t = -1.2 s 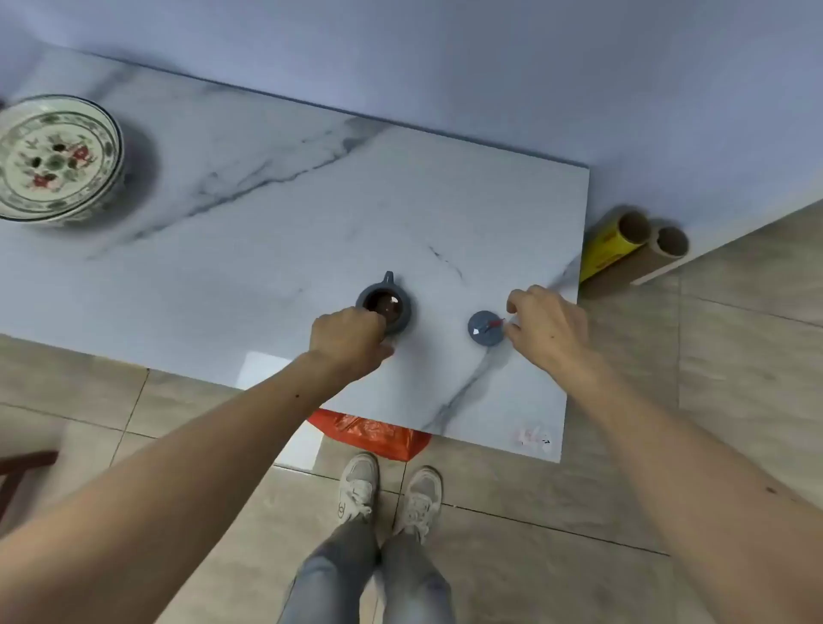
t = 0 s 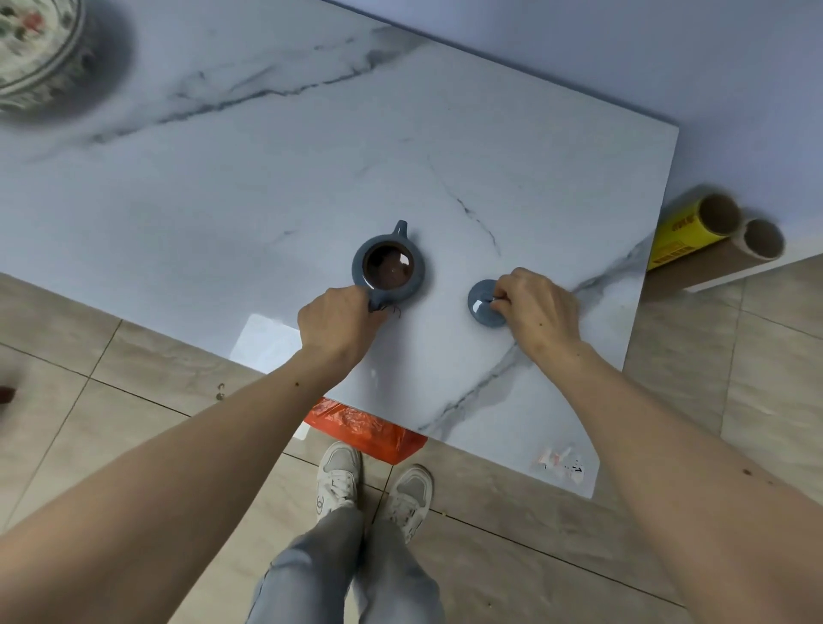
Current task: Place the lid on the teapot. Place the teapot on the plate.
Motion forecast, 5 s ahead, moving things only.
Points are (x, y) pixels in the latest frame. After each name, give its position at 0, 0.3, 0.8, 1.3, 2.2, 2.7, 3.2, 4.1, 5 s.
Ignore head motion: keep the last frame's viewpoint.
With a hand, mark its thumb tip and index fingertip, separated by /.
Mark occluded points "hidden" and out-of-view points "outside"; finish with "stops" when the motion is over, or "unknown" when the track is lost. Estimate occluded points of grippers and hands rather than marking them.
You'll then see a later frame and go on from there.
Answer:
blue-gray teapot: (388, 268) (384, 268) (380, 269) (380, 267) (377, 261) (316, 196) (37, 75) outside outside
blue-gray teapot lid with red cord: (489, 302) (418, 258) (385, 262) (384, 263) (380, 255) (316, 187) (48, 62) outside outside
left hand: (385, 304)/(361, 318) (384, 304)/(362, 318) (385, 301)/(367, 319) (386, 304)/(375, 314) (366, 296)/(370, 308) (291, 239)/(302, 253) outside/(18, 152) outside outside
right hand: (501, 294)/(507, 300) (426, 248)/(433, 248) (392, 251)/(397, 249) (392, 251)/(399, 248) (387, 247)/(393, 245) (326, 190)/(330, 178) (118, 51)/(135, 30) outside (8, 13)/(21, 20)

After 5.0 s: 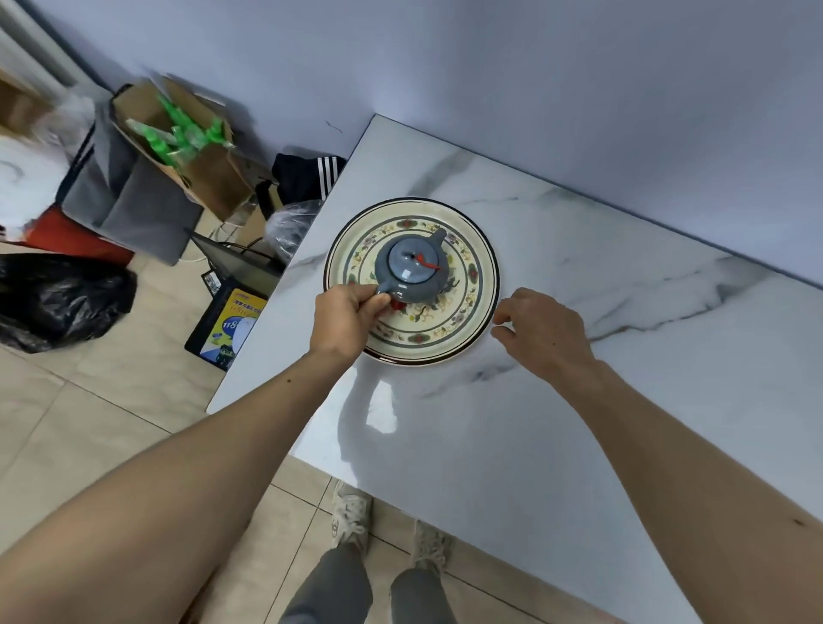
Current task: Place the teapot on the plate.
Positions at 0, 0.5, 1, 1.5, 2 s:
right hand: (498, 319)/(495, 318) (488, 311)/(489, 311) (486, 312)/(487, 314) stops

